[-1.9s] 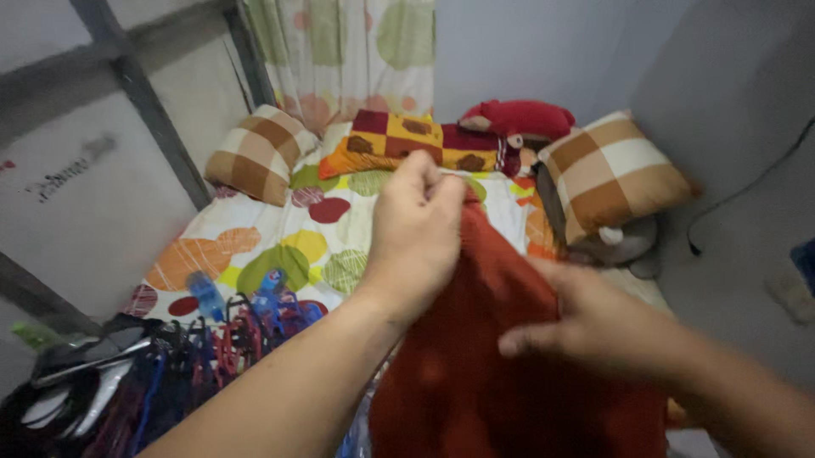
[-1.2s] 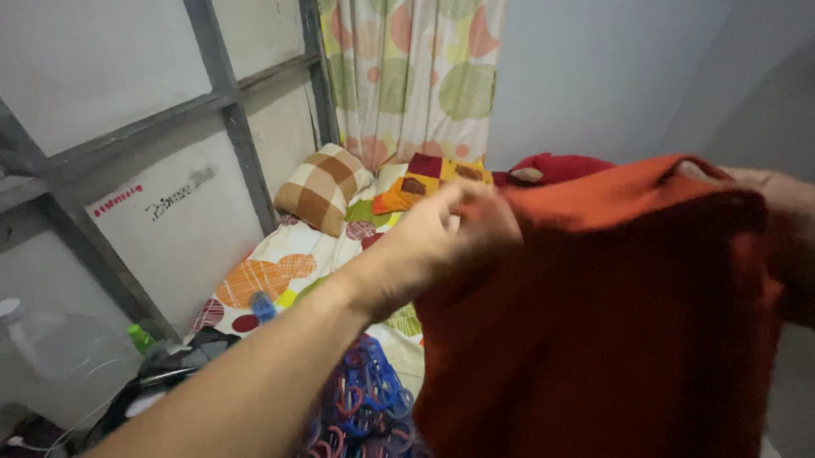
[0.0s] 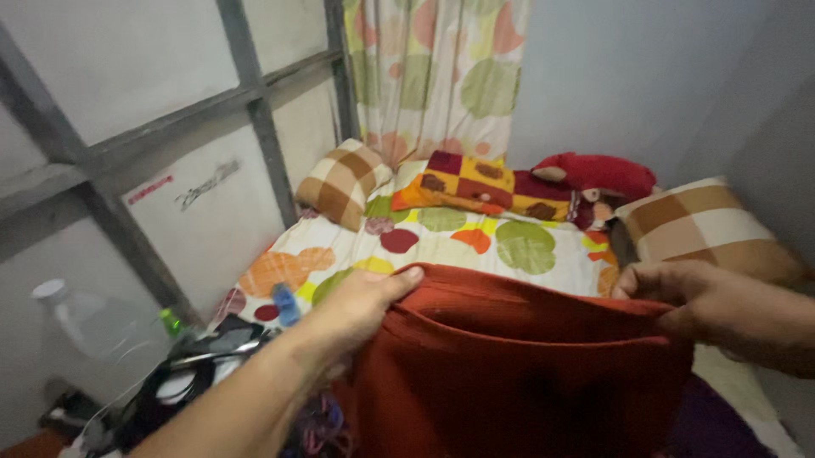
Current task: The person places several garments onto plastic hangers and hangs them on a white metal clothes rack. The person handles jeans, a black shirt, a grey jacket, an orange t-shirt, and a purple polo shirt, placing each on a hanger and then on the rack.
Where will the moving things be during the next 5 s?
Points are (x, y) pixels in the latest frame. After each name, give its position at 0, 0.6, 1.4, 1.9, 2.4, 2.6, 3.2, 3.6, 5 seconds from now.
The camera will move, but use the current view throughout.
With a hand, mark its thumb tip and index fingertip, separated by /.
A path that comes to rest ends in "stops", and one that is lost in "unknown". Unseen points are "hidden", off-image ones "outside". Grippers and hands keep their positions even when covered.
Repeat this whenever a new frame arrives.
orange t-shirt: (522, 375) (432, 448) outside outside outside outside (443, 357) (546, 235) (799, 71)
black plastic hanger: hidden hidden hidden (288, 440) (286, 362) (312, 303) (557, 83) (692, 12) outside
left hand: (413, 277)/(433, 299) (355, 425)/(359, 429) outside outside outside outside/(369, 455) (462, 233)/(474, 241) outside/(625, 6) outside
right hand: (651, 343)/(629, 313) (397, 378)/(399, 363) (272, 443)/(305, 444) (281, 431)/(288, 442) (296, 351)/(286, 359) (344, 290)/(326, 307) (599, 94)/(572, 122) (695, 62)/(674, 85) outside

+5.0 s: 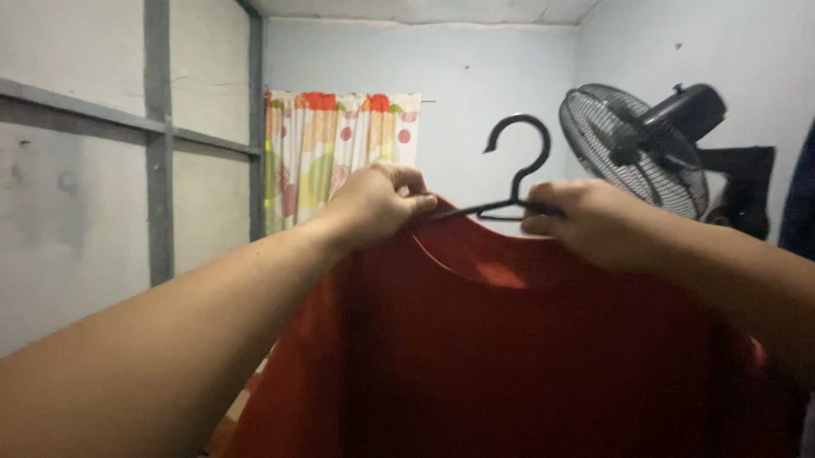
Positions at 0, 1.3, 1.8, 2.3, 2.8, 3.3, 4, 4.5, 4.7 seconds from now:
orange t-shirt: (509, 369) outside outside outside outside outside outside outside outside
black plastic hanger: (509, 207) outside outside outside hidden outside outside hidden hidden
left hand: (433, 192)/(427, 203) (796, 96)/(796, 65) outside outside outside outside outside outside outside
right hand: (523, 217)/(529, 218) outside outside unknown

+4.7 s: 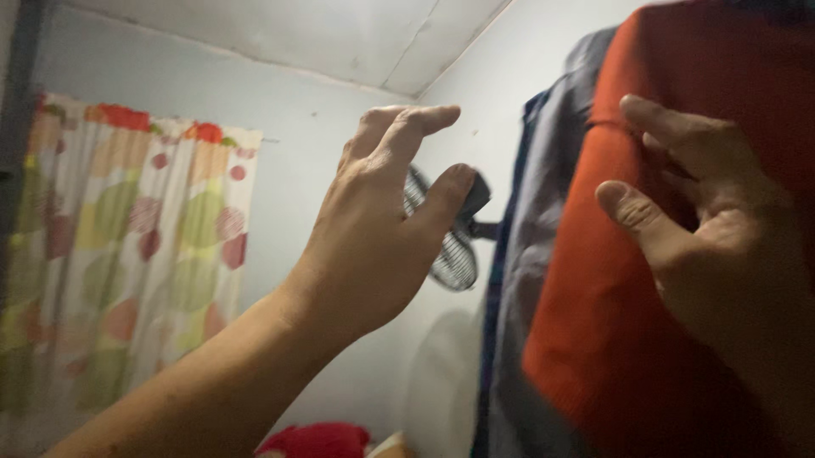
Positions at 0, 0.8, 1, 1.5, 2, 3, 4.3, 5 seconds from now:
left hand: (463, 174)/(451, 115) (167, 332)/(170, 240) (5, 398)/(30, 292) outside unknown
right hand: (606, 190)/(636, 110) (342, 303)/(347, 218) (231, 353)/(234, 259) outside outside unknown

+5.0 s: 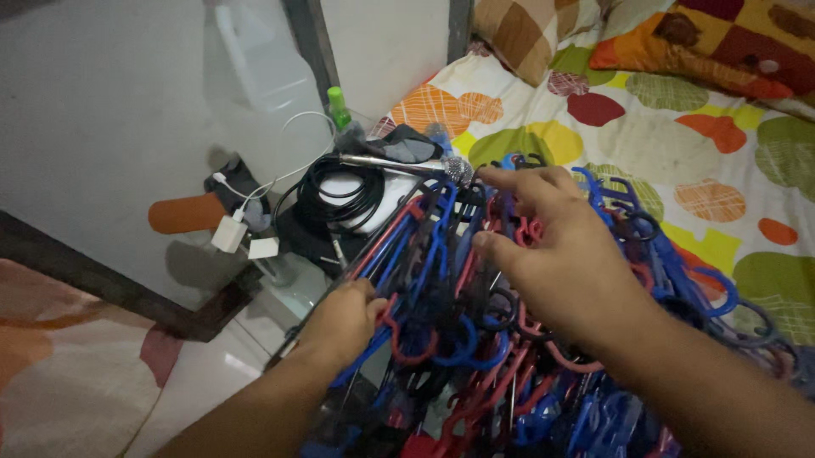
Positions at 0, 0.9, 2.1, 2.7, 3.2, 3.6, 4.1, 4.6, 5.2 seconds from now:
black plastic hanger: (363, 274) (500, 185) outside outside outside hidden hidden hidden hidden
left hand: (386, 300)/(370, 296) (527, 237)/(519, 233) outside outside outside outside unknown
right hand: (479, 245)/(484, 175) (549, 236)/(516, 247) outside unknown

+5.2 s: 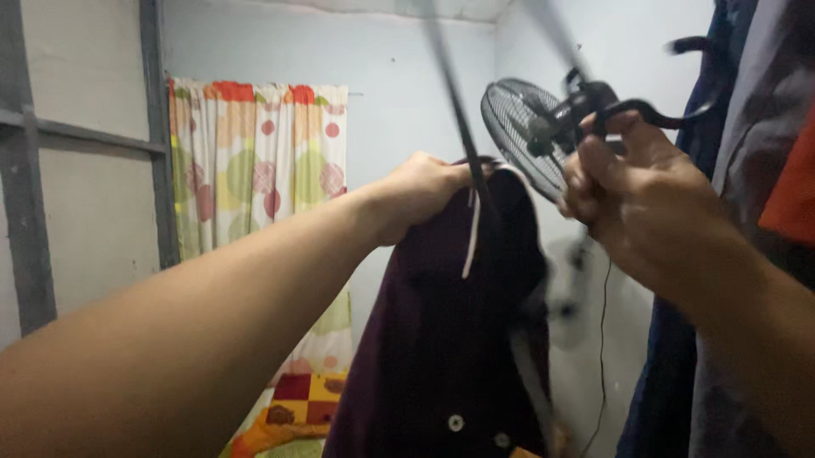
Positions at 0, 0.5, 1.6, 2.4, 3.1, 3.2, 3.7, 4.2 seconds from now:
black plastic hanger: (548, 127) (531, 102) (548, 151) (620, 121) outside outside outside outside
purple polo shirt: (452, 337) (488, 268) (524, 286) (570, 274) (782, 216) outside outside outside
left hand: (488, 172)/(482, 201) (455, 59)/(471, 81) (453, 163)/(432, 156) (495, 168)/(495, 157) (694, 35)/(699, 19) (721, 17)/outside outside outside
right hand: (602, 144)/(586, 137) (572, 137)/(567, 151) (568, 168)/(564, 169) (665, 145)/(656, 131) outside outside outside outside

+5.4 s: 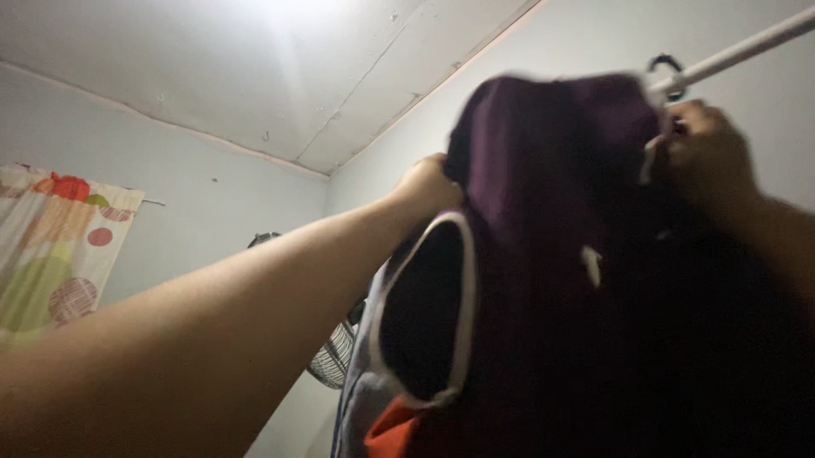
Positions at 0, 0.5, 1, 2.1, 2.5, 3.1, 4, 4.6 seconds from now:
black plastic hanger: (669, 102) (603, 136) (574, 152) (558, 179) hidden hidden hidden hidden
purple polo shirt: (599, 280) (539, 315) (513, 322) (484, 352) (484, 352) hidden hidden hidden
left hand: (454, 192)/(458, 178) (355, 196)/(353, 199) (373, 195)/(349, 202) (318, 236)/(317, 161) (246, 256)/(237, 169) outside unknown
right hand: (668, 128)/(680, 126) (576, 190)/(616, 142) (544, 215)/(558, 169) (465, 247)/(506, 192) (412, 253)/(456, 182) (165, 332)/(210, 236) unknown

